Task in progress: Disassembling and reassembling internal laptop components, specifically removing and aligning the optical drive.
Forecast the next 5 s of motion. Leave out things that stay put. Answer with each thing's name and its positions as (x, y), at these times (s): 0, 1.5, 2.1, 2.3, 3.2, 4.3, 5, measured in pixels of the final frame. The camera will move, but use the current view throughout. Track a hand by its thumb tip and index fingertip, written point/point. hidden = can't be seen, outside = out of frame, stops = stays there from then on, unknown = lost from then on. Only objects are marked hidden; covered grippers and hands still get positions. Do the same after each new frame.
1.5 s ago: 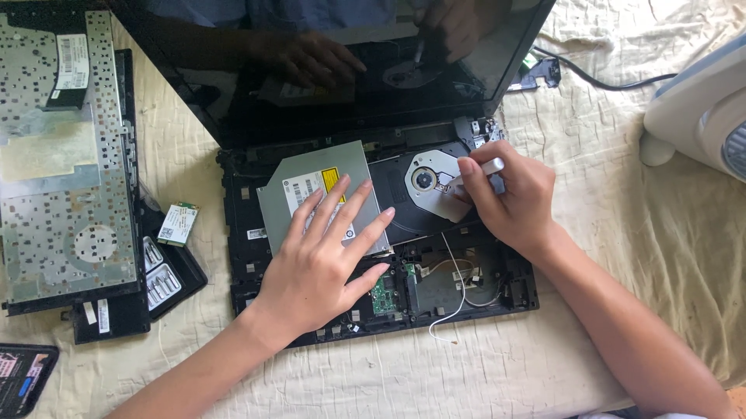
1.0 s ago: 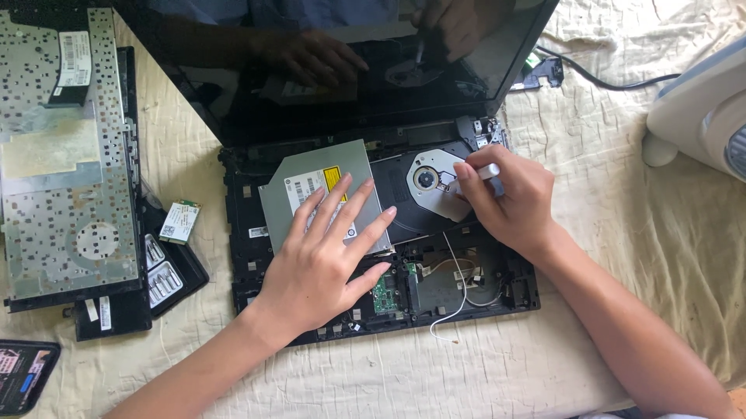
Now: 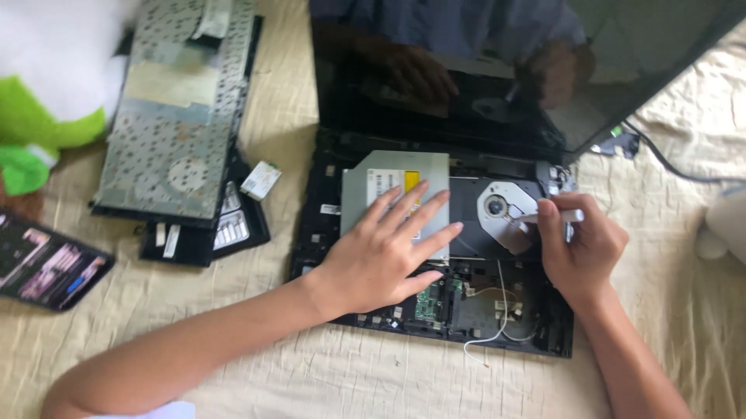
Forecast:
white precision screwdriver: (548, 218) (545, 213) (549, 211) (549, 213) (540, 204) (541, 209) (542, 212)
right hand: (546, 202)/(550, 207) (539, 199)/(549, 201) (540, 194)/(551, 199) (539, 196)/(549, 197) (533, 194)/(541, 197) (526, 198)/(536, 203) (526, 202)/(535, 204)

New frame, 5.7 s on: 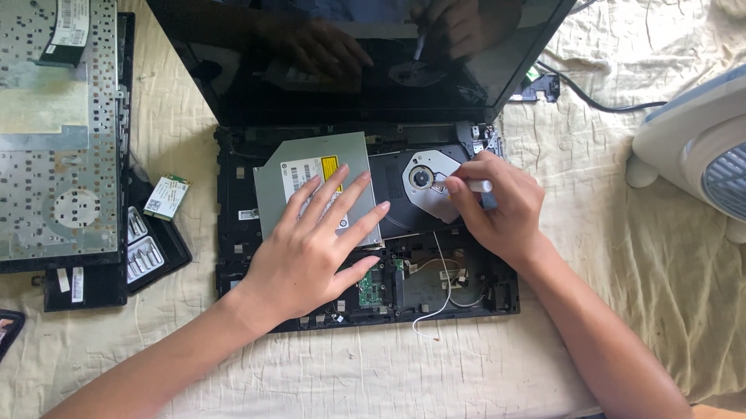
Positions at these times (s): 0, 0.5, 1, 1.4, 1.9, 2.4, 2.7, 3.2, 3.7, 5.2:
white precision screwdriver: (466, 185) (459, 190) (457, 193) (456, 194) (453, 199) (446, 212) (462, 197) (437, 222) stops
right hand: (448, 177)/(456, 181) (438, 186)/(449, 187) (437, 190)/(447, 188) (437, 190)/(447, 189) (430, 194)/(444, 193) (427, 199)/(437, 205) (446, 196)/(454, 192) (435, 209)/(427, 199) (435, 210)/(431, 207) (435, 208)/(431, 211)

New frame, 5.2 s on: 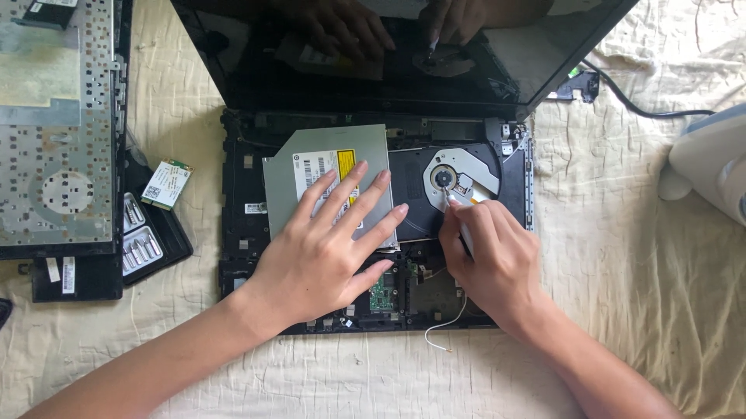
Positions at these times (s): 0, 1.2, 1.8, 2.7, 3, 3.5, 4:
white precision screwdriver: (460, 227) (460, 225) (479, 225) (512, 184) (519, 151) (501, 153) (496, 150)
right hand: (458, 208)/(455, 212) (456, 205)/(455, 209) (464, 204)/(468, 211) (486, 191)/(498, 172) (506, 135)/(515, 152) (484, 137)/(488, 158) (478, 135)/(478, 154)

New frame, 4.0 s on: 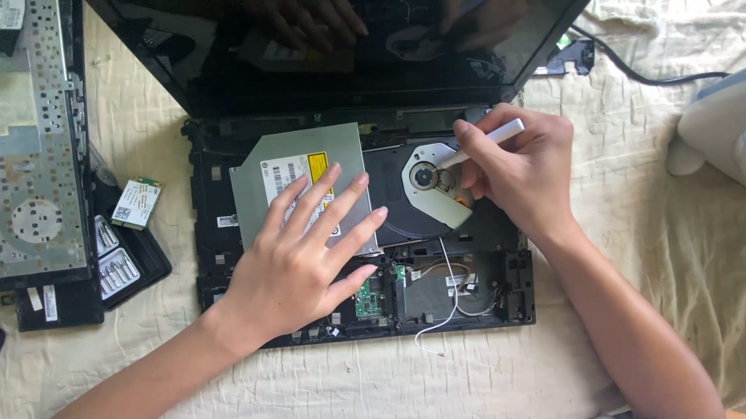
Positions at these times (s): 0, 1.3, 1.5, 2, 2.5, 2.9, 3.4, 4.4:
white precision screwdriver: (480, 144) (478, 146) (478, 146) (475, 147) (471, 146) (477, 141) (389, 132) (378, 137)
right hand: (460, 129)/(462, 149) (455, 130)/(461, 152) (454, 130)/(459, 152) (451, 133)/(459, 155) (448, 135)/(455, 155) (452, 132)/(465, 141) (363, 144)/(402, 141) (357, 139)/(330, 85)

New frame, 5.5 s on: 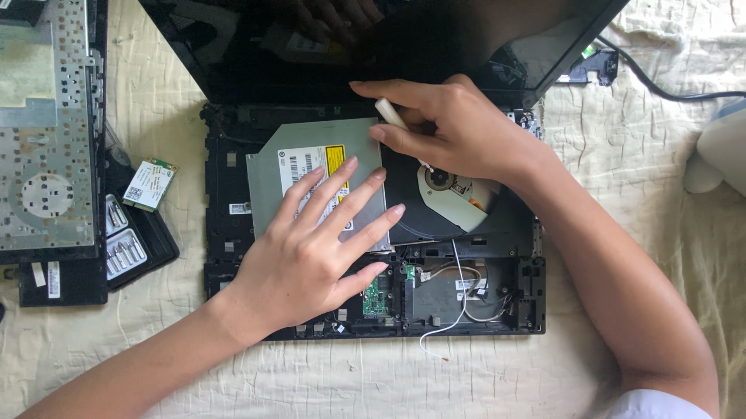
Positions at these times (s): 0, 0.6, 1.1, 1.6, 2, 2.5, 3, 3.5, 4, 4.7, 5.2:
white precision screwdriver: (403, 133) (404, 134) (404, 134) (404, 133) (406, 134) (405, 135) (405, 138) (417, 133) (443, 220) (390, 273) (386, 267)
left hand: (381, 260)/(397, 210) (381, 262)/(397, 210) (380, 261)/(398, 209) (380, 262)/(398, 209) (381, 259)/(397, 209) (381, 261)/(397, 209) (380, 262)/(396, 210) (377, 281)/(377, 183) (338, 251)/(369, 199) stops
right hand: (380, 134)/(359, 86) (380, 134)/(359, 89) (379, 134)/(361, 96) (379, 137)/(363, 99) (380, 140)/(366, 105) (381, 144)/(366, 110) (382, 153)/(369, 124) (389, 135)/(398, 119) (448, 232)/(431, 228) (387, 278)/(392, 276) (401, 275)/(397, 267)

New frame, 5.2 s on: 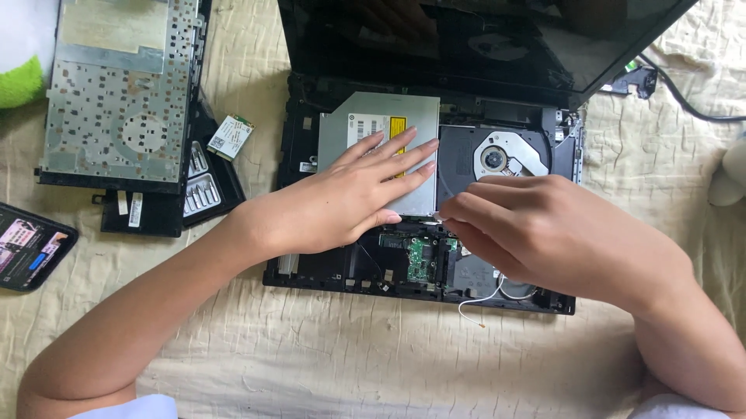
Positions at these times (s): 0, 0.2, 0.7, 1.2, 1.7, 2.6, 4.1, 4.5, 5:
white precision screwdriver: (449, 218) (446, 218) hidden hidden hidden hidden hidden (320, 89) (335, 89)
left hand: (394, 216)/(429, 165) (395, 215)/(428, 166) (397, 217)/(430, 165) (398, 214)/(432, 166) (398, 216)/(432, 166) (386, 172)/(423, 138) (330, 150)/(300, 99) (341, 153)/(313, 114) (342, 157)/(313, 122)
right hand: (462, 226)/(460, 217) (453, 220)/(455, 215) (442, 214)/(430, 193) (451, 219)/(421, 188) (437, 216)/(445, 202) (426, 210)/(436, 200) (438, 227)/(414, 190) (308, 84)/(318, 77) (332, 81)/(329, 82)

